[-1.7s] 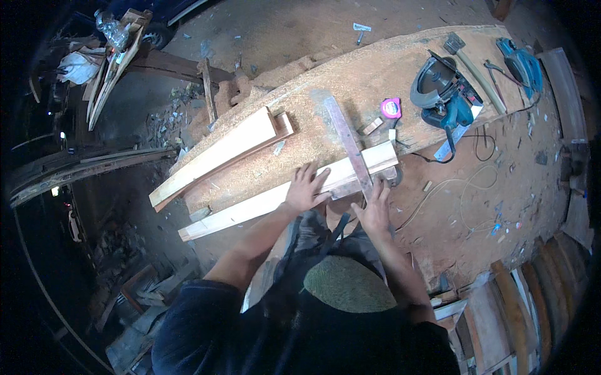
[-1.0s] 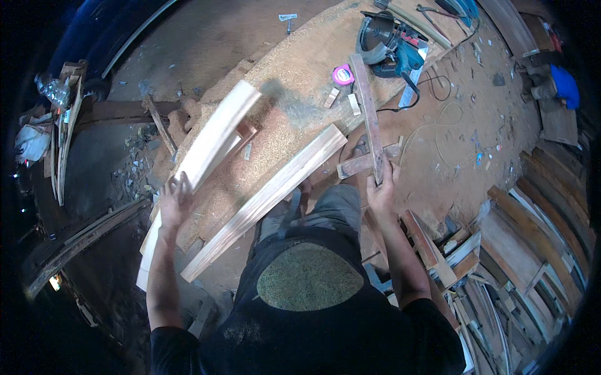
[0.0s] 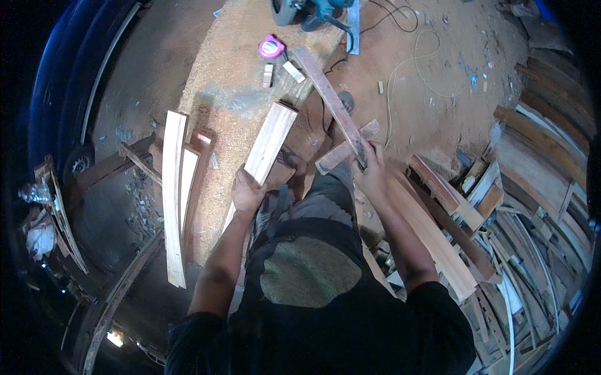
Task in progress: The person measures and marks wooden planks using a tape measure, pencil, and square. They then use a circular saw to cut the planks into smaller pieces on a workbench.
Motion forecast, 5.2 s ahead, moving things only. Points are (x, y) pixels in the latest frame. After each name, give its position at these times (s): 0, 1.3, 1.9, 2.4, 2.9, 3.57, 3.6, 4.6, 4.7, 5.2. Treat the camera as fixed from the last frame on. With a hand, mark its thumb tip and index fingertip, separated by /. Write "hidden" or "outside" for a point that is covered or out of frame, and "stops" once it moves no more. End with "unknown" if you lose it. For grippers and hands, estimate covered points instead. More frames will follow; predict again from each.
wooden T-square guide: (332, 105) (275, 136) (262, 128) (270, 135) (271, 132) (260, 133) (259, 133) (240, 127) (240, 128) (246, 124)
teal circular saw: (310, 11) hidden hidden (310, 2) outside (352, 129) (350, 129) (339, 132) stops
long pale wooden plank with pinkish grain: (252, 171) (254, 173) (261, 167) (250, 185) (249, 188) (270, 112) (269, 113) (255, 227) (254, 227) (260, 226)
left hand: (268, 182)/(242, 166) (274, 168)/(248, 148) (290, 163)/(267, 136) (291, 168)/(261, 138) (293, 166)/(263, 137) (284, 164)/(257, 138) (282, 164)/(257, 139) (266, 156)/(258, 143) (262, 155)/(255, 142) (275, 157)/(263, 139)
right hand: (356, 163)/(363, 138) (310, 165)/(306, 148) (296, 153)/(294, 136) (314, 41)/(309, 35) (326, 14)/(327, 3) (338, 172)/(336, 149) (335, 175)/(333, 151) (314, 183)/(318, 155) (314, 183)/(316, 155) (310, 181)/(314, 144)

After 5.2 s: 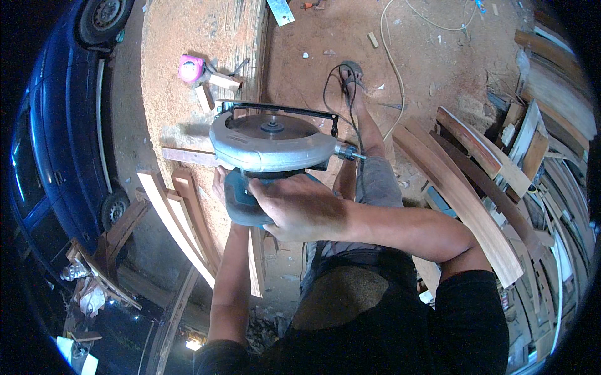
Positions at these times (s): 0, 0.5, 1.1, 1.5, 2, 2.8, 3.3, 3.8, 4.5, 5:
wooden T-square guide: (205, 158) (206, 158) (199, 156) (196, 156) (189, 155) (232, 153) (237, 155) (244, 135) (117, 58) (123, 79)
teal circular saw: (270, 153) (261, 152) (244, 148) (233, 149) (218, 146) outside (176, 27) stops
long pale wooden plank with pinkish grain: (256, 253) (256, 250) (254, 252) (250, 256) (243, 240) (232, 216) (233, 216) (243, 220) (208, 229) (151, 253)
left hand: (252, 177)/(226, 168) (231, 178)/(226, 165) (245, 177)/(227, 163) (253, 179)/(230, 163) (258, 179)/(234, 160) (270, 180)/(230, 162) (274, 181)/(234, 163) (265, 212)/(233, 207) (223, 270)/(208, 236) (181, 296)/(166, 262)
right hand: (267, 220)/(251, 180) (256, 221)/(242, 180) (238, 217)/(222, 177) (227, 213)/(225, 180) (211, 204)/(215, 177) (176, 39)/(168, 30) (253, 140)/(247, 116) (318, 161)/(309, 125) (253, 165)/(231, 117) (252, 182)/(234, 138)

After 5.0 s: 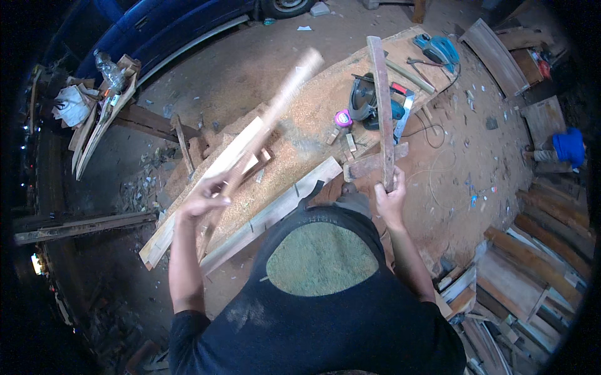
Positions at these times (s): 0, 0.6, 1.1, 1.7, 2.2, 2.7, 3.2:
wooden T-square guide: (385, 112) (384, 113) (378, 125) (373, 163) (367, 175) (314, 170) (316, 171)
long pale wooden plank with pinkish grain: (246, 157) (210, 186) (263, 216) (269, 214) (278, 203) (286, 199) (282, 202)
left hand: (228, 203)/(231, 175) (132, 233)/(142, 220) (211, 253)/(221, 243) (253, 230)/(243, 226) (288, 213)/(279, 191) (327, 198)/(315, 170) (324, 201)/(314, 172)
right hand: (380, 184)/(389, 167) (385, 181)/(393, 163) (381, 191)/(389, 174) (377, 217)/(385, 204) (382, 219)/(388, 204) (334, 204)/(341, 194) (368, 133)/(369, 128)

